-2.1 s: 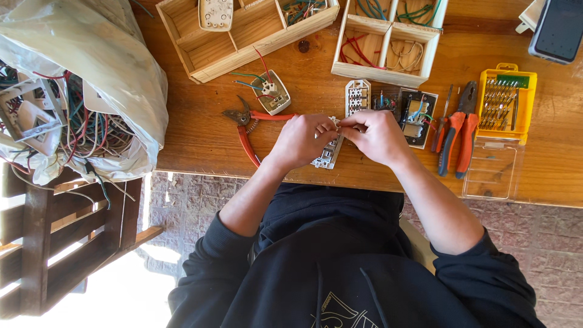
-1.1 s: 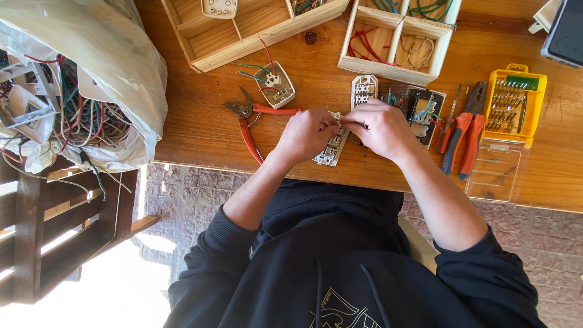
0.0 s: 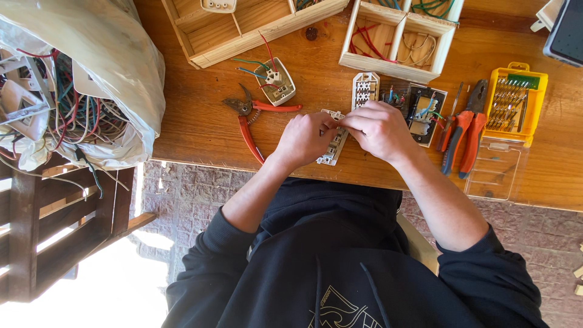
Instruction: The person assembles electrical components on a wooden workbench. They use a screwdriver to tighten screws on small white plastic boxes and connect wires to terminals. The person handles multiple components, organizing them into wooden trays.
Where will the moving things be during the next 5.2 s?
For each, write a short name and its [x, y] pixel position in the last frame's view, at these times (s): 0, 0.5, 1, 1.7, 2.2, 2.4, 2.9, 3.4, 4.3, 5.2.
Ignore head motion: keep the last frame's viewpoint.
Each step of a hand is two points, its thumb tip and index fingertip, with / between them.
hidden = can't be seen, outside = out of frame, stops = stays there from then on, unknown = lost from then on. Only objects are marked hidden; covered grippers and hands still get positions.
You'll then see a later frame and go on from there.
white rectangular switch plate with terminals: [332, 139] [334, 137] [336, 136] [334, 136] [334, 136] [333, 134] [332, 133] [319, 135] [327, 132] [333, 124]
left hand: [334, 131]/[334, 128] [335, 137]/[338, 127] [338, 137]/[347, 125] [337, 138]/[338, 130] [333, 133]/[332, 130] [334, 135]/[334, 132] [329, 131]/[328, 129] [316, 131]/[316, 129] [320, 125]/[320, 122] [335, 132]/[333, 131]
right hand: [345, 126]/[341, 125] [342, 135]/[344, 126] [348, 130]/[346, 127] [347, 130]/[349, 128] [342, 137]/[345, 125] [342, 136]/[347, 128] [340, 133]/[344, 125] [323, 136]/[325, 124] [333, 142]/[339, 109] [340, 136]/[347, 119]

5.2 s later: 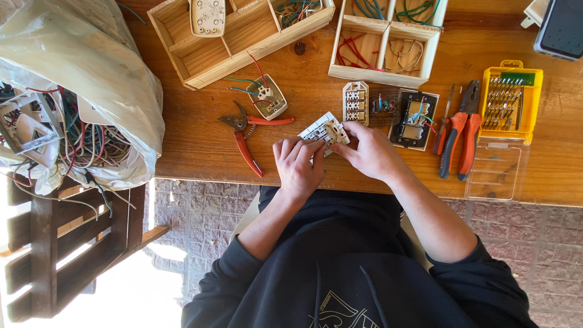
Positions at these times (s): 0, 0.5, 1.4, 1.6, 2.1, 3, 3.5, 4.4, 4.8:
white rectangular switch plate with terminals: [323, 135] [324, 135] [313, 136] [312, 136] [311, 137] [312, 138] stops
left hand: [325, 143]/[322, 142] [324, 146]/[327, 146] [314, 153]/[310, 129] [313, 152]/[309, 130] [313, 153]/[309, 131] [314, 153]/[308, 129] [315, 151]/[315, 140] stops
right hand: [331, 146]/[339, 128] [331, 145]/[338, 126] [323, 145]/[316, 142] [324, 140]/[322, 140] [322, 138]/[326, 140] [329, 139]/[324, 137] stops

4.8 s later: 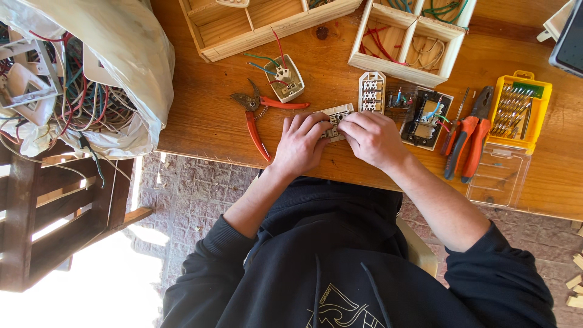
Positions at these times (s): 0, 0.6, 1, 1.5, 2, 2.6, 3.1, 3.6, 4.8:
white rectangular switch plate with terminals: [331, 124] [331, 123] [332, 124] [334, 123] [333, 123] [343, 123] stops
red-handled screwdriver with yellow collar: hidden hidden hidden hidden hidden [380, 146] [378, 152] [377, 135] [368, 142]
left hand: [328, 140]/[331, 126] [331, 137]/[333, 125] [328, 138]/[334, 132] [325, 137]/[335, 132] [330, 137]/[333, 126] [344, 136]/[358, 124] [341, 130]/[348, 103] [340, 130]/[350, 106] [341, 134]/[352, 113]
right hand: [342, 130]/[339, 126] [344, 128]/[340, 127] [355, 129]/[353, 126] [350, 131]/[353, 130] [345, 131]/[338, 131] [377, 156]/[383, 141] [375, 154]/[381, 141] [370, 136]/[376, 131] [359, 145]/[367, 144]

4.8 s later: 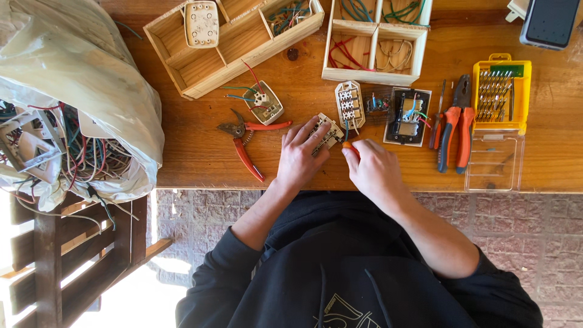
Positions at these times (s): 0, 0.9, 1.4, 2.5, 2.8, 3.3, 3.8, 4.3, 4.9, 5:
right hand: [343, 153]/[352, 151] [340, 146]/[345, 142] [340, 143]/[343, 138] [345, 144]/[345, 141] [346, 141]/[342, 147] [340, 158]/[342, 149] [340, 151]/[344, 147] [342, 140]/[347, 157] [349, 161]/[348, 148] [347, 160]/[346, 150]

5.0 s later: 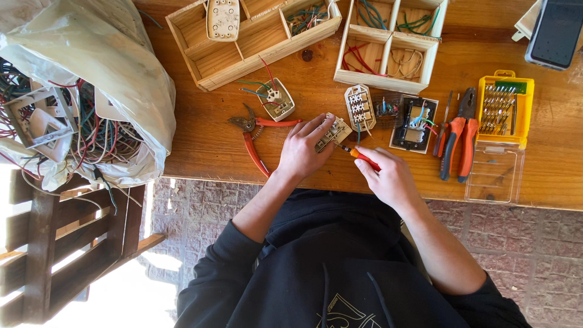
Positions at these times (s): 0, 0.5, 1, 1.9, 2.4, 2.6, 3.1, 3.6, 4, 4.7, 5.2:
right hand: [355, 160]/[354, 150] [357, 154]/[354, 144] [350, 165]/[359, 152] [356, 160]/[359, 159] [356, 153]/[360, 156] [356, 167]/[360, 151] [357, 149]/[355, 166] [354, 152]/[356, 162] [352, 154]/[356, 153] stops

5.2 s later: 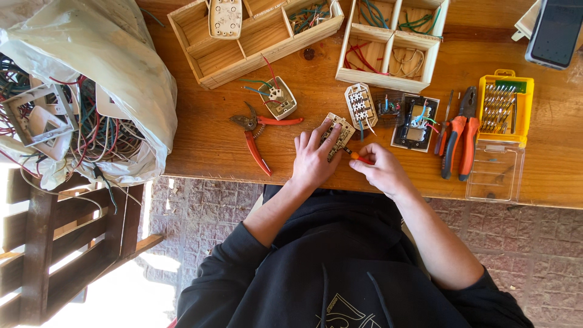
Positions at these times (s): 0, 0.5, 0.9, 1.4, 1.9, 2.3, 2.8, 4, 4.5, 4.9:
white rectangular switch plate with terminals: [333, 138] [333, 137] [333, 138] [334, 138] [335, 137] [334, 138] [333, 137] [332, 110] [338, 107] [336, 107]
red-handled screwdriver with yellow collar: [362, 159] [359, 163] [361, 158] [360, 157] [358, 156] [356, 154] [353, 150] [386, 156] stops
left hand: [340, 151]/[340, 126] [340, 152]/[339, 125] [339, 150]/[339, 125] [340, 150]/[341, 125] [342, 151]/[341, 125] [342, 151]/[340, 125] [340, 151]/[340, 126] [344, 128]/[327, 103] [346, 127]/[333, 100] [341, 127]/[331, 101]
right hand: [352, 161]/[358, 153] [354, 152]/[349, 167] [347, 161]/[352, 158] [354, 155]/[354, 152] [350, 156]/[352, 149] [348, 153]/[352, 147] [344, 150]/[348, 145] [405, 127]/[415, 146] [422, 63]/[418, 71] [415, 68]/[411, 74]

